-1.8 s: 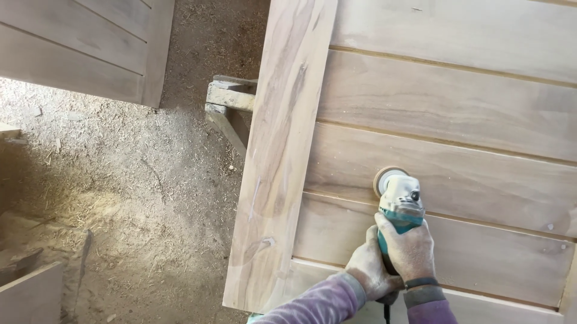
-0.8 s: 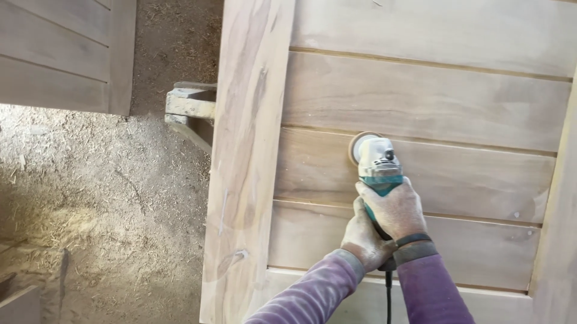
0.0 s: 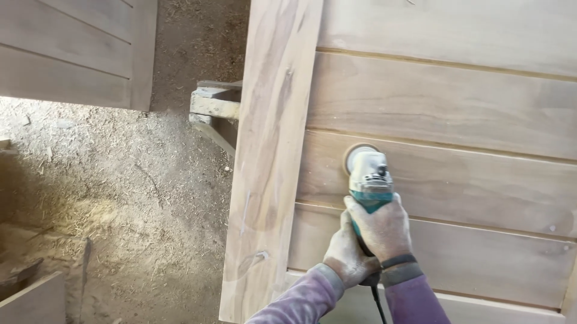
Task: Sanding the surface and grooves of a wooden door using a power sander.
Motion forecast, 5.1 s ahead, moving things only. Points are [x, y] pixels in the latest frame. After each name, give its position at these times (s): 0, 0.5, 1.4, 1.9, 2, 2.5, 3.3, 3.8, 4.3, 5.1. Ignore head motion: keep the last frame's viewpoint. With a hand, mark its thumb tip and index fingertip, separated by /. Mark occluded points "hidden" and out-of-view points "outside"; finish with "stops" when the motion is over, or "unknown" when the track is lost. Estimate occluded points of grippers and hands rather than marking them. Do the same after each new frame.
teal corded power sander: [372, 199] [330, 200] [513, 232] [437, 234] [409, 227] [331, 205] [431, 231] [505, 257] [418, 219] [550, 254]
left hand: [388, 259]/[354, 212] [368, 244]/[339, 215] [514, 300]/[470, 231] [455, 297]/[411, 235] [434, 287]/[390, 233] [371, 254]/[333, 217] [469, 293]/[424, 247] outside/[463, 259] [383, 237]/[364, 206] [355, 173]/[338, 135]
right hand: [350, 198]/[379, 198] [311, 207]/[342, 198] [488, 223]/[500, 223] [419, 227]/[441, 231] [390, 223]/[417, 228] [316, 213]/[348, 204] [409, 233]/[439, 231] [480, 247]/[491, 250] [408, 223]/[433, 219] [534, 241]/[537, 241]

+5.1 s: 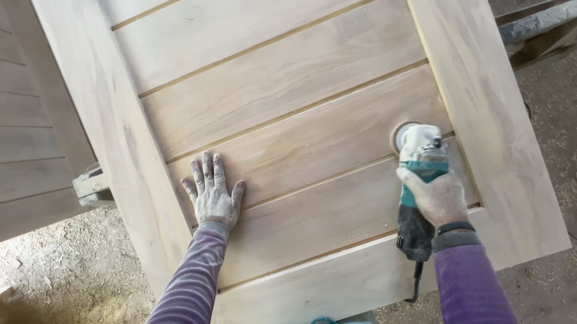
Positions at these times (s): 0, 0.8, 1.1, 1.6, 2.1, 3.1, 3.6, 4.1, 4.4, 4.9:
teal corded power sander: [422, 176] [269, 249] [340, 221] [237, 230] [238, 239] [424, 185] [423, 147] [333, 191] [333, 226] [432, 215]
left hand: [242, 181]/[211, 156] [278, 291]/[253, 261] [348, 290]/[308, 235] [271, 271]/[235, 242] [273, 275]/[248, 249] [233, 183]/[203, 159] [229, 183]/[198, 162] [221, 187]/[203, 162] [222, 190]/[200, 168] [279, 241]/[252, 216]
right hand: [400, 172]/[413, 168] [259, 261]/[286, 238] [313, 227]/[341, 218] [215, 245]/[252, 224] [216, 253]/[249, 230] [400, 181]/[421, 179] [402, 142]/[415, 144] [315, 197]/[340, 184] [318, 237]/[342, 220] [409, 212]/[427, 208]

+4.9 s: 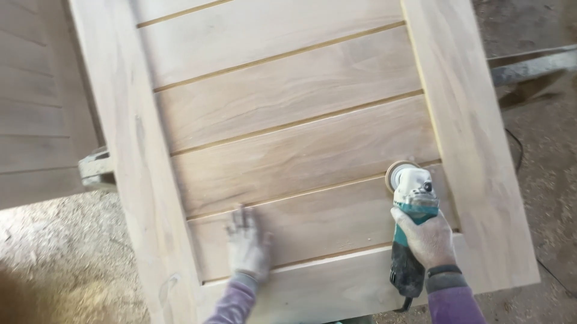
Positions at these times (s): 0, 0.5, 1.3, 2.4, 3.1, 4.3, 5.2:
teal corded power sander: [415, 216] [306, 237] [221, 248] [307, 249] [279, 253] [293, 230] [241, 253]
left hand: [270, 235]/[247, 208] [329, 294]/[290, 245] [250, 292]/[224, 260] [338, 300]/[304, 257] [302, 306]/[269, 261] [319, 283]/[287, 246] [265, 303]/[238, 267]
right hand: [394, 212]/[411, 211] [285, 245]/[316, 234] [201, 259]/[233, 244] [283, 256]/[316, 246] [259, 261]/[287, 247] [272, 240]/[303, 228] [219, 264]/[253, 249]

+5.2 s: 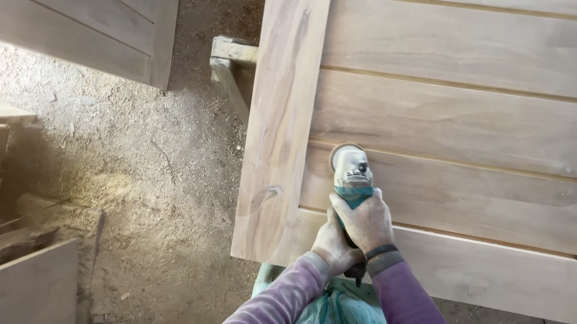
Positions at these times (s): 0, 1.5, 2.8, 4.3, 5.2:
teal corded power sander: [354, 196] [356, 227] [421, 248] [342, 210] [451, 256]
left hand: [372, 252]/[338, 209] [383, 280]/[349, 240] [414, 255]/[439, 261] [372, 264]/[347, 221] [455, 271]/[464, 272]
right hand: [334, 197]/[365, 197] [336, 231]/[366, 225] [407, 252]/[436, 244] [326, 217]/[358, 209] [433, 255]/[461, 254]

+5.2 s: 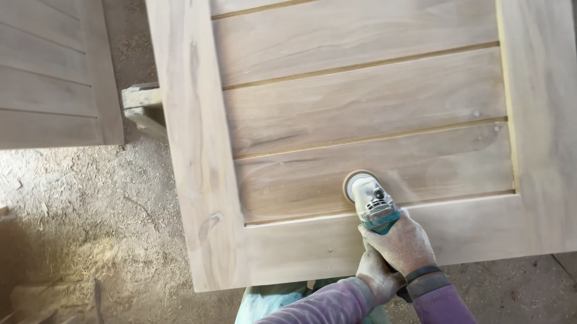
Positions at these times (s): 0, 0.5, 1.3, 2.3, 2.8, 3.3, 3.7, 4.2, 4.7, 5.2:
teal corded power sander: [383, 223] [459, 204] [260, 206] [425, 201] [348, 197] [302, 204] [419, 201] [490, 176] [491, 192] [441, 196]
left hand: [390, 236]/[404, 234] [459, 234]/[437, 230] [297, 250]/[280, 218] [449, 254]/[421, 220] [372, 228]/[353, 208] [337, 236]/[318, 215] [455, 244]/[412, 212] [523, 228]/[469, 185] [518, 248]/[468, 198] [473, 250]/[424, 204]
right hand: [360, 230]/[390, 219] [432, 202]/[446, 205] [243, 218]/[273, 202] [399, 208]/[420, 202] [328, 203]/[357, 195] [284, 220]/[313, 204] [401, 209]/[428, 202] [475, 179]/[496, 180] [475, 189]/[495, 194] [425, 198]/[447, 197]

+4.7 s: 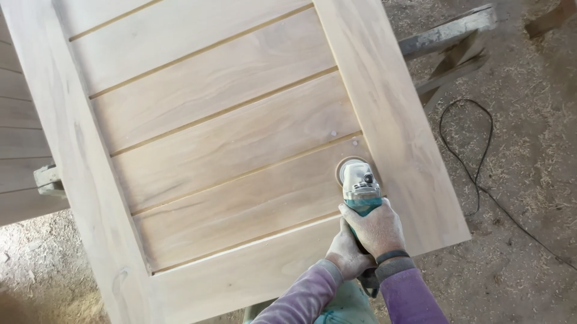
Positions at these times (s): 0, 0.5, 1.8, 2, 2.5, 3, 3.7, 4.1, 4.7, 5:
teal corded power sander: [362, 207] [315, 219] [357, 193] [337, 201] [279, 232] [367, 213] [360, 227] [333, 237] [252, 254] [283, 240]
left hand: [385, 259]/[351, 214] [342, 269]/[310, 227] [378, 246]/[348, 207] [360, 253]/[331, 217] [321, 265]/[306, 238] [381, 273]/[354, 222] [370, 283]/[348, 234] [346, 294]/[324, 245] [293, 288]/[280, 262] [317, 270]/[311, 249]
right hand: [340, 208]/[370, 207] [292, 225]/[323, 218] [335, 194]/[362, 190] [315, 205]/[343, 201] [267, 246]/[297, 226] [346, 215]/[378, 213] [340, 227]/[366, 226] [312, 239]/[340, 237] [242, 270]/[268, 250] [269, 258]/[293, 240]

